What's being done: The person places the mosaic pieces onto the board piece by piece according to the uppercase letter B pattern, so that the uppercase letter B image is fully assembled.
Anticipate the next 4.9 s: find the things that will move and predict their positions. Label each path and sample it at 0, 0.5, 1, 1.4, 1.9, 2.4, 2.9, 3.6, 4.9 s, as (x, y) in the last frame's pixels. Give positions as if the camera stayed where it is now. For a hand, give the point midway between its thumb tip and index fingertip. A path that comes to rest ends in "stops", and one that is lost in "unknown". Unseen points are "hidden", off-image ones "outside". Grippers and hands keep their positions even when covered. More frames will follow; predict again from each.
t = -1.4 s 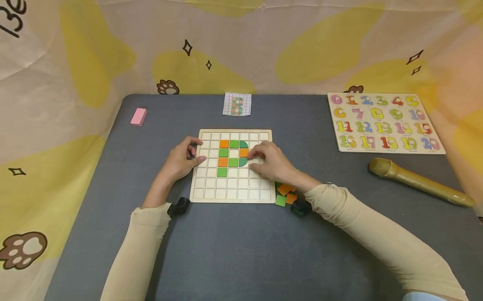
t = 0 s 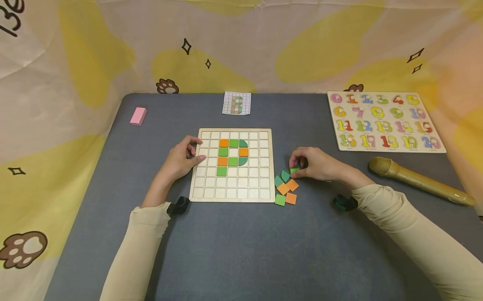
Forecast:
orange square tile: (292, 185) (292, 185) (295, 184) (284, 168) (245, 169) (232, 169) stops
teal quarter-circle tile: (285, 176) (285, 176) (285, 176) (285, 176) (285, 176) (285, 176) (285, 175) (285, 175) (255, 166)
right hand: (288, 172) (286, 190) (292, 188) (277, 173) (242, 167) (230, 168) (247, 166) (281, 176) (250, 169)

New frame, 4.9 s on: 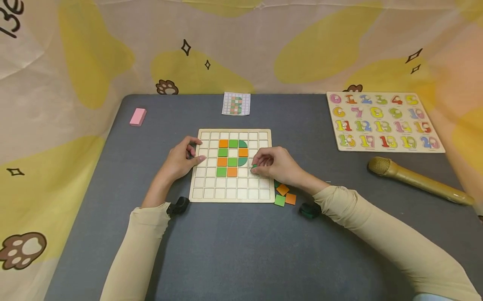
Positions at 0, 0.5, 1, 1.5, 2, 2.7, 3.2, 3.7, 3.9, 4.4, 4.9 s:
teal quarter-circle tile: (255, 166) (243, 169) stops
orange square tile: (282, 190) (282, 190) (282, 190) (282, 190) (282, 190) (282, 190) (281, 188) (280, 189) (282, 182) (253, 181) (227, 180)
right hand: (250, 170) (238, 169) (237, 171) (244, 171) (275, 170) (290, 175) (282, 191) (279, 191) (278, 185) (249, 183) (225, 181)

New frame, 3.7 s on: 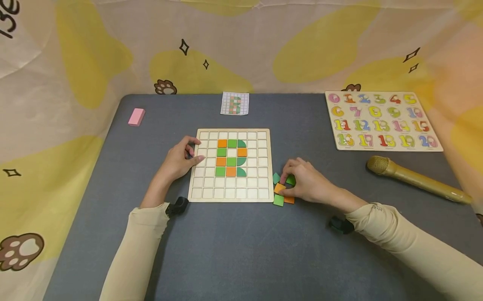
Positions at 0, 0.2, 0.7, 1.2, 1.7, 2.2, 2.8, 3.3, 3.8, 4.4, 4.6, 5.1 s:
orange square tile: (279, 189) (281, 181) (252, 181) (225, 180) (219, 182) stops
green square tile: (291, 181) (291, 181) (291, 181) (291, 181) (291, 181) (291, 181) (291, 181) (290, 179) (271, 174) (243, 181) stops
right hand: (278, 191) (277, 185) (248, 183) (224, 180) (217, 182) (227, 178) (282, 165) (286, 182) (267, 173) (239, 179) (238, 180) (244, 180)

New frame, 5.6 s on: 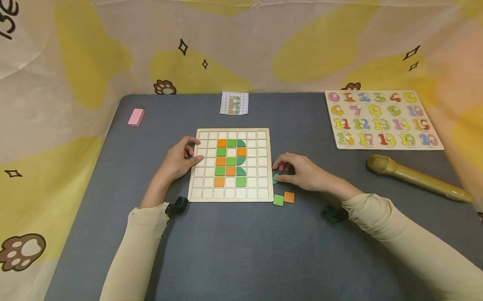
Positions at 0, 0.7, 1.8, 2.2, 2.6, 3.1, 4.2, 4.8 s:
green square tile: (278, 200) (278, 199) (230, 184) (219, 190) stops
orange square tile: (289, 197) (289, 197) (289, 197) (289, 197) (289, 197) (289, 197) (290, 197) (277, 187)
right hand: (272, 176) (277, 202) (227, 185) (216, 190) (215, 193) (223, 193) (289, 199) (274, 188)

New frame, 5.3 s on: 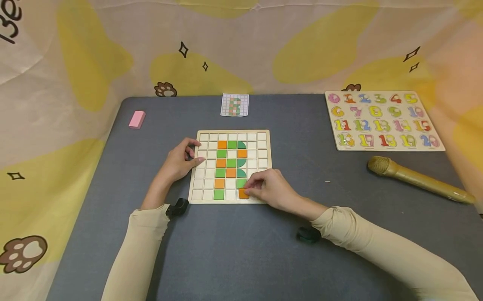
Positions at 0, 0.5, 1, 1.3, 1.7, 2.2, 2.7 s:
orange square tile: (244, 193) (232, 192) stops
teal quarter-circle tile: (277, 180) (277, 180) (277, 180) (277, 179) (277, 179) (276, 173) (247, 188)
right hand: (242, 192) (228, 191) (236, 188) (258, 178) (272, 180) (270, 177) (247, 187)

